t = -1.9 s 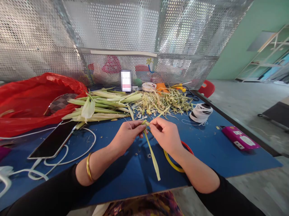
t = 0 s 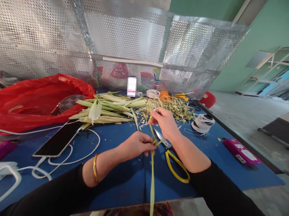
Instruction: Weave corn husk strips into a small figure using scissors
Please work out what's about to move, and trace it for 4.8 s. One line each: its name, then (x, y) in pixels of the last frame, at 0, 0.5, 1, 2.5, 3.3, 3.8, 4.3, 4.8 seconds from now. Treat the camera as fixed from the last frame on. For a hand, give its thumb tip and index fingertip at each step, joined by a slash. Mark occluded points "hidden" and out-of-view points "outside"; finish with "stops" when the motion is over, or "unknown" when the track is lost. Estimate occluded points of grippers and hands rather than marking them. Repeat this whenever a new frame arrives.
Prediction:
woven corn husk strips: (154, 142) (154, 140) (149, 130) (139, 122) (140, 122) (142, 124) (143, 123) (147, 131)
left hand: (158, 148)/(158, 154) (158, 144)/(159, 146) (154, 133)/(154, 137) (143, 121)/(144, 120) (142, 120)/(144, 121) (145, 124)/(145, 127) (140, 119)/(146, 125) (152, 130)/(152, 135)
right hand: (149, 111)/(152, 116) (154, 112)/(153, 112) (149, 122)/(152, 129) (138, 140)/(141, 148) (144, 126)/(144, 131) (152, 120)/(151, 123) (157, 117)/(155, 126) (149, 123)/(149, 129)

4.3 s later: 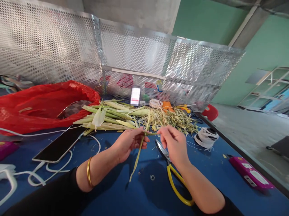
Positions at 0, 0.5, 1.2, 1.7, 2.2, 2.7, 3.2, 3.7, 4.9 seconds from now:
woven corn husk strips: (146, 133) (150, 141) (153, 144) (154, 148) (154, 150) (149, 140) (152, 145) (148, 137) (148, 138)
left hand: (144, 128)/(149, 135) (155, 141)/(155, 146) (154, 144)/(156, 150) (157, 152)/(159, 159) (158, 154)/(161, 160) (151, 137)/(155, 142) (156, 145)/(157, 150) (149, 134)/(153, 141) (148, 136)/(148, 138)
right hand: (161, 128)/(158, 137) (153, 133)/(152, 139) (156, 132)/(155, 135) (151, 138)/(153, 142) (151, 137)/(154, 143) (155, 132)/(155, 141) (154, 135)/(158, 142) (154, 133)/(152, 142) (153, 139)/(151, 142)

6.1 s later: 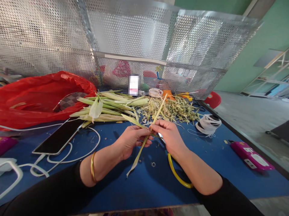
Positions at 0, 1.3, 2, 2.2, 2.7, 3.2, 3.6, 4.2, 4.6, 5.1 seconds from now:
woven corn husk strips: (149, 131) (150, 129) (148, 136) (149, 127) (145, 124) (149, 120) (146, 122) (145, 125) (144, 125) (148, 137)
left hand: (152, 132)/(154, 134) (150, 125)/(151, 131) (153, 143)/(156, 146) (151, 127)/(151, 129) (149, 126)/(145, 122) (147, 124)/(147, 117) (146, 121)/(148, 123) (146, 123)/(147, 123) (144, 125)/(145, 125) (157, 147)/(157, 150)
right hand: (151, 125)/(154, 131) (157, 121)/(155, 122) (150, 129)/(149, 133) (161, 120)/(157, 121) (145, 134)/(149, 142) (149, 125)/(150, 131) (152, 127)/(151, 131) (150, 130)/(150, 130) (147, 130)/(150, 132) (145, 133)/(149, 137)

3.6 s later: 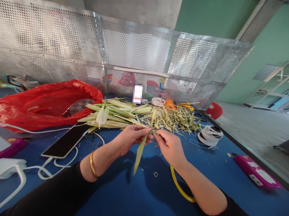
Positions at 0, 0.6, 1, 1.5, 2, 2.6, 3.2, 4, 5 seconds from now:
woven corn husk strips: (151, 130) (149, 133) (149, 132) (152, 145) (146, 136) (145, 131) (149, 136) (149, 131) (152, 135)
left hand: (151, 129)/(153, 131) (150, 131)/(151, 131) (149, 132)/(149, 133) (160, 156)/(161, 158) (148, 130)/(149, 135) (145, 127)/(148, 129) (151, 135)/(153, 137) (152, 132)/(152, 134) (156, 137)/(154, 140)
right hand: (156, 135)/(155, 139) (154, 138)/(154, 139) (151, 138)/(154, 140) (149, 141)/(153, 145) (148, 150)/(143, 149) (148, 143)/(146, 145) (155, 139)/(152, 141) (154, 133)/(156, 138) (158, 134)/(157, 135)

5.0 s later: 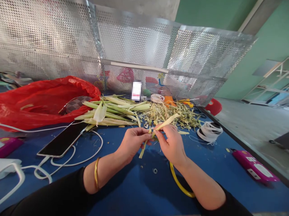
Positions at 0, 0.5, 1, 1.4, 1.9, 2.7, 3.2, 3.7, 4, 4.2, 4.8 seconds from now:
woven corn husk strips: (151, 133) (153, 132) (147, 129) (148, 129) (149, 129) (152, 132) (157, 144) (161, 156) (158, 141) (154, 135) (154, 138)
left hand: (155, 135)/(153, 137) (157, 137)/(155, 136) (149, 129)/(146, 129) (150, 131)/(146, 131) (151, 132)/(147, 132) (153, 136)/(150, 136) (157, 149)/(157, 149) (161, 163)/(162, 166) (160, 148)/(159, 148) (157, 140)/(154, 140) (160, 141)/(159, 146)
right hand: (157, 131)/(156, 133) (155, 131)/(158, 136) (162, 138)/(155, 136) (165, 126)/(160, 128) (159, 130)/(161, 138) (155, 133)/(157, 134) (157, 135)/(158, 141) (171, 121)/(169, 127) (176, 121)/(177, 117) (174, 118)/(173, 126) (160, 126)/(158, 131)

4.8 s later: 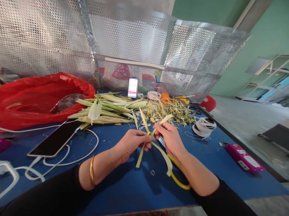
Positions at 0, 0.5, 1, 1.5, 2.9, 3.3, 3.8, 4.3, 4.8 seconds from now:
woven corn husk strips: (150, 135) (141, 125) (142, 126) (144, 127) (144, 129) (147, 134) (148, 136) (152, 144) (153, 144)
left hand: (155, 138)/(154, 143) (146, 124)/(145, 130) (147, 124)/(145, 131) (148, 128)/(146, 128) (148, 127)/(145, 134) (153, 133)/(150, 141) (154, 134)/(152, 142) (156, 148)/(156, 156) (158, 149)/(157, 156)
right hand: (156, 122)/(154, 128) (138, 141)/(139, 145) (137, 141)/(139, 151) (139, 144)/(140, 155) (150, 131)/(152, 141) (150, 129)/(151, 133) (156, 125)/(158, 133) (149, 133)/(156, 139) (150, 131)/(155, 138)

